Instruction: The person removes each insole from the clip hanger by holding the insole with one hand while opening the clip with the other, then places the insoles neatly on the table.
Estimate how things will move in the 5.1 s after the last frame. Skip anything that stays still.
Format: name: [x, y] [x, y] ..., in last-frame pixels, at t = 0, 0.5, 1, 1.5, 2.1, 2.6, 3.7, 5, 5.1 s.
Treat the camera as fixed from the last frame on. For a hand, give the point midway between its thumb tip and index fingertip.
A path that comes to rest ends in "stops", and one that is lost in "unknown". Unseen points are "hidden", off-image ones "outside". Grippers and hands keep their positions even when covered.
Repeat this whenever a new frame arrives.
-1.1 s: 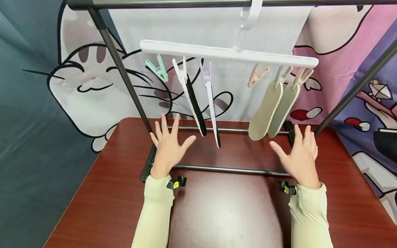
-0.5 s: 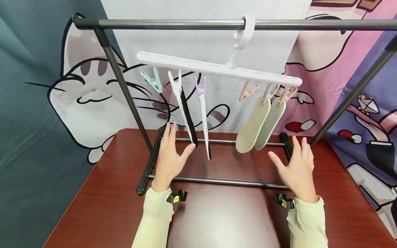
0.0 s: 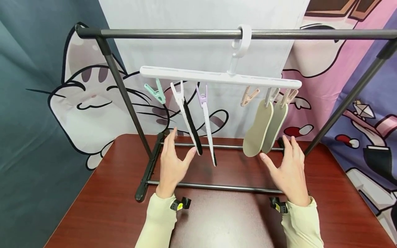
black insole with white underside: [192, 127] [192, 127] [192, 127] [185, 123] [187, 124] [187, 127] [190, 136] stops
left hand: [186, 138] [188, 138] [191, 140] [190, 141] [186, 143] [185, 145] [189, 147] stops
right hand: [274, 146] [261, 134] [247, 115] [222, 103] [197, 95] [181, 92] [176, 88] [179, 91] [179, 92]

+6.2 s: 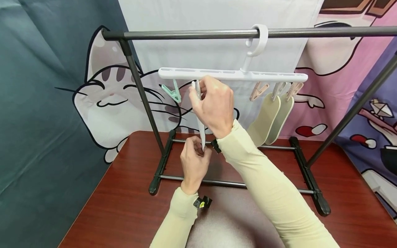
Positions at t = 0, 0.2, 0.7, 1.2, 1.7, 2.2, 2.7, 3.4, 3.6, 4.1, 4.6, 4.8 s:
black insole with white underside: [201, 127] [201, 127] [201, 126] [204, 127] [206, 130] [204, 135] [207, 145] [207, 154] [208, 158] [216, 174] [218, 184] [214, 190]
white clip hanger with pastel clips: [233, 75] [233, 75] [232, 75] [235, 75] [236, 75] [237, 75] [241, 76] [243, 75] stops
left hand: [202, 146] [203, 146] [202, 147] [205, 150] [204, 153] [199, 156] [197, 159] [188, 166] [187, 168] [195, 175] [201, 182] [200, 184]

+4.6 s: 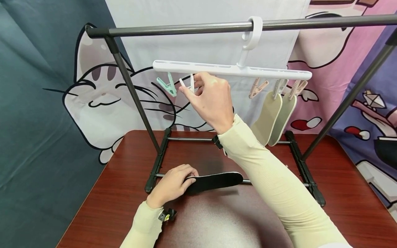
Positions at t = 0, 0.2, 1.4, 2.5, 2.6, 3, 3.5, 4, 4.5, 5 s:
black insole with white underside: [212, 182] [209, 187] [205, 190] [207, 191] [208, 191] [211, 191] stops
black insole with white underside: hidden hidden [213, 136] [213, 136] [213, 136] [213, 136] [213, 136] [212, 113] stops
white clip hanger with pastel clips: [233, 70] [233, 70] [231, 69] [239, 69] stops
left hand: [196, 180] [195, 182] [195, 180] [198, 182] [198, 181] [198, 164] [202, 139] [208, 126] [208, 129] [210, 133]
right hand: [185, 84] [185, 85] [185, 84] [192, 84] [194, 83] [203, 79] [209, 79] [209, 81] [212, 80] [211, 76]

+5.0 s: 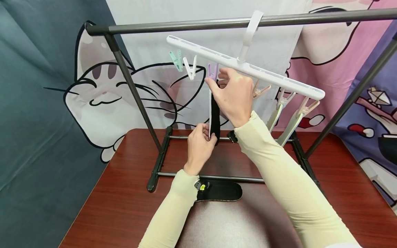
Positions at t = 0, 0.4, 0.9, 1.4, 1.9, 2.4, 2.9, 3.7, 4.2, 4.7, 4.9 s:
black insole with white underside: [215, 114] [213, 115] [216, 118] [218, 118] [218, 119] [216, 119] [217, 119] [216, 126] [212, 129] [210, 131] [209, 133]
left hand: [211, 131] [212, 134] [215, 137] [216, 138] [217, 139] [216, 140] [216, 140] [214, 145] [208, 147] [203, 148] [202, 148]

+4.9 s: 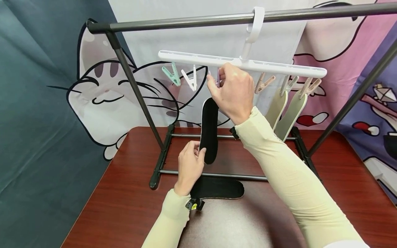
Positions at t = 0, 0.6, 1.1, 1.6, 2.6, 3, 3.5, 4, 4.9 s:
black insole with white underside: [209, 131] [204, 141] [208, 151] [214, 174] [214, 205] [212, 208] [212, 208] [212, 210] [216, 208]
left hand: [203, 146] [191, 153] [191, 160] [196, 177] [200, 200] [199, 201] [202, 200] [202, 200] [208, 180]

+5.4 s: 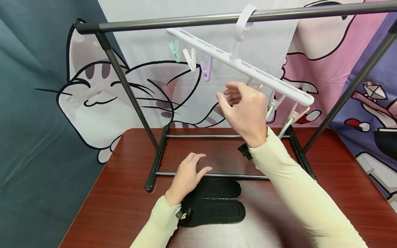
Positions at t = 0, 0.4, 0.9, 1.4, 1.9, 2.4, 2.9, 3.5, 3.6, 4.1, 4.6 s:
beige insole: [269, 114] [269, 114] [269, 114] [269, 114] [257, 130] [260, 124] [262, 125] [264, 126] stops
left hand: [208, 163] [220, 150] [240, 141] [252, 140] [256, 141] [256, 142] [258, 145] [262, 147] stops
right hand: [221, 89] [232, 92] [246, 95] [262, 96] [272, 98] [277, 94] [273, 94] [278, 92] stops

